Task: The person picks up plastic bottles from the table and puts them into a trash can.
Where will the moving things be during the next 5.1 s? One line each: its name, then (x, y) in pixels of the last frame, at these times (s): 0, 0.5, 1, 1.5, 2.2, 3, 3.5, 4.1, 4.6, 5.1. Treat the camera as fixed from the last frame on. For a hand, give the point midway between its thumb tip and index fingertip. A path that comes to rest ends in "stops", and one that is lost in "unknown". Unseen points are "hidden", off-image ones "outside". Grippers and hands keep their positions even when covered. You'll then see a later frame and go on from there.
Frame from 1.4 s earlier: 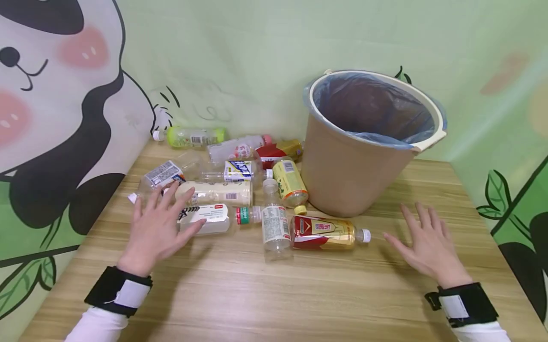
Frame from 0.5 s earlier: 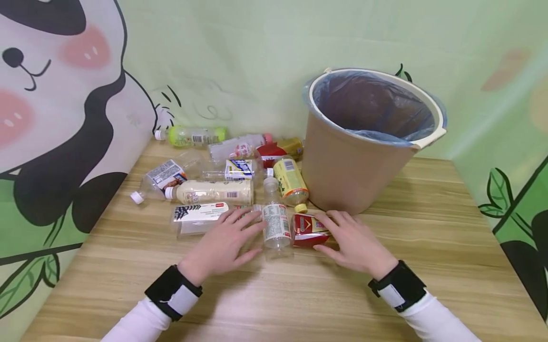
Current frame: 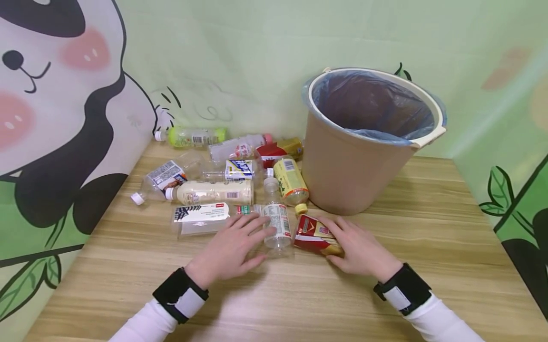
red and gold label bottle: (325, 237) (328, 232) (319, 202) (336, 129) (364, 89) hidden hidden hidden hidden hidden
left hand: (269, 237) (271, 231) (279, 209) (286, 205) (285, 205) (277, 206) (254, 209) (229, 211) (228, 214) (227, 215)
right hand: (314, 233) (320, 228) (319, 189) (342, 127) (360, 80) (344, 109) (316, 170) (292, 203) (266, 216) (271, 227)

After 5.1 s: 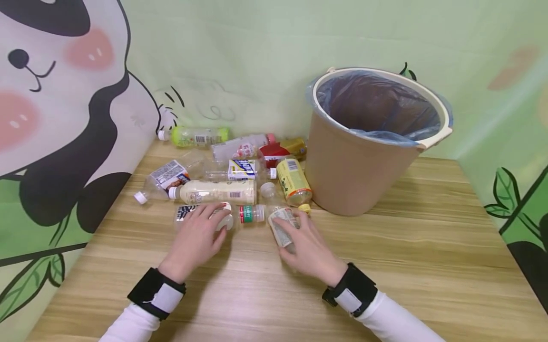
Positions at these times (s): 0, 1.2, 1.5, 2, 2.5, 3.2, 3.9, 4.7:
clear bottle with white peach label: (282, 224) (295, 237) (300, 239) (304, 231) (301, 212) (294, 169) (369, 86) (379, 98)
left hand: (230, 215) (232, 214) (235, 214) (241, 213) (251, 207) (264, 199) (285, 185) (327, 139)
right hand: (274, 228) (291, 231) (295, 230) (304, 218) (306, 203) (306, 164) (374, 81) (370, 85)

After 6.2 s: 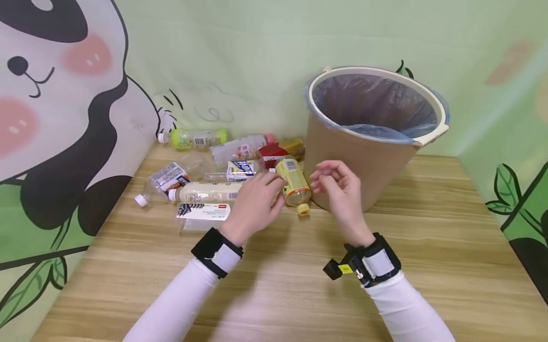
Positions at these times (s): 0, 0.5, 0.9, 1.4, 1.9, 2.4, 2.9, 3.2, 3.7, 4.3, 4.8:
clear bottle with blue and orange label: (170, 177) (170, 177) (170, 177) (170, 177) (170, 177) (177, 172) (178, 169) (181, 158) (211, 152) (261, 176) (275, 181)
left hand: (280, 187) (263, 197) (255, 200) (228, 187) (187, 167) (184, 171) (182, 169) (184, 160) (216, 150) (256, 164) (266, 173)
right hand: (313, 172) (295, 192) (288, 196) (267, 190) (248, 190) (249, 192) (253, 193) (259, 190) (276, 181) (284, 176) (285, 172)

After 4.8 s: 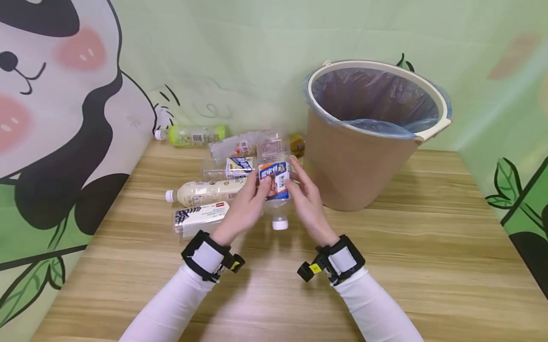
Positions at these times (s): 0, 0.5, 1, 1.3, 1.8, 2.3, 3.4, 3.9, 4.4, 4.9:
clear bottle with blue and orange label: (275, 179) (282, 183) (285, 184) (288, 184) (292, 181) (294, 169) (392, 36) (381, 68) hidden hidden
left hand: (266, 170) (270, 181) (269, 182) (268, 180) (265, 175) (266, 173) (273, 172) (271, 176) (271, 178) (269, 181)
right hand: (285, 169) (283, 175) (286, 177) (288, 176) (292, 175) (292, 163) (388, 41) (374, 70) (378, 82) (363, 108)

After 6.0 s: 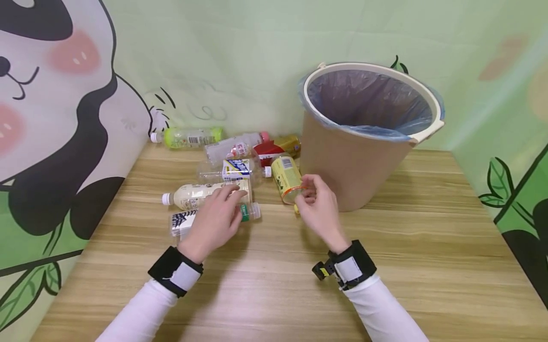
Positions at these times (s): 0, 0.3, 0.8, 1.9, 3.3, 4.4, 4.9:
yellow label bottle with yellow cap: (288, 179) (287, 179) (285, 177) (286, 183) (286, 192) (290, 187) (309, 132)
left hand: (243, 198) (237, 198) (238, 197) (240, 194) (244, 188) (249, 182) (253, 181)
right hand: (295, 186) (285, 183) (276, 179) (278, 193) (280, 192) (290, 180) (318, 125)

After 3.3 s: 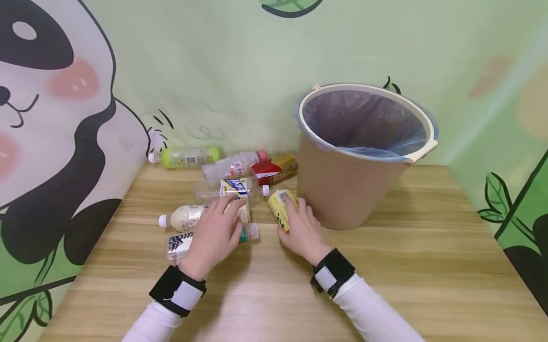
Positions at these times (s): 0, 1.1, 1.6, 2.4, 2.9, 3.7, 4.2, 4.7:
yellow label bottle with yellow cap: (284, 209) (287, 205) (304, 152) (379, 98) (333, 138) stops
left hand: (241, 207) (247, 200) (250, 199) (252, 200) (252, 200) (240, 202) (232, 203) (225, 204)
right hand: (278, 209) (287, 198) (314, 145) (375, 92) (374, 103) (293, 180) (280, 191) (275, 197)

